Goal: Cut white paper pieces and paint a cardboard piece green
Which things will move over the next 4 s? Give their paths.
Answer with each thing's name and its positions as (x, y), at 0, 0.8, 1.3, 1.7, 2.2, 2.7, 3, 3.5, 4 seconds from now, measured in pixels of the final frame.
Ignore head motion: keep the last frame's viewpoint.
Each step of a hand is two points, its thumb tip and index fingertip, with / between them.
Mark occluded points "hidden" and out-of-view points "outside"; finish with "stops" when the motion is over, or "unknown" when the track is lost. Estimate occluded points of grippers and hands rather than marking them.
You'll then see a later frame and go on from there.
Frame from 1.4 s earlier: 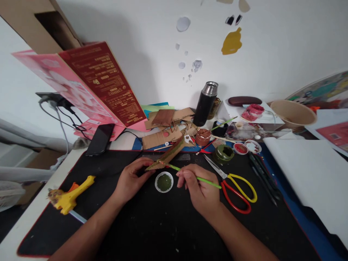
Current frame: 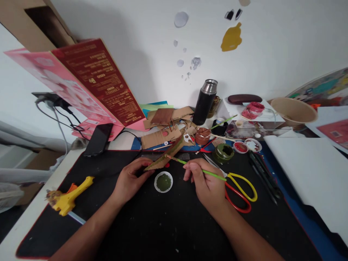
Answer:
green-handled paintbrush: (196, 168) (201, 163) (201, 164) (201, 164) (196, 168) (200, 164) (195, 169) (201, 164) (196, 168)
right hand: (192, 162)/(184, 170) (198, 157)/(189, 165) (195, 158)/(187, 165) (196, 158)/(188, 165) (191, 163)/(183, 170) (196, 158)/(187, 165) (190, 164)/(182, 172) (196, 157)/(189, 165) (191, 163)/(183, 170)

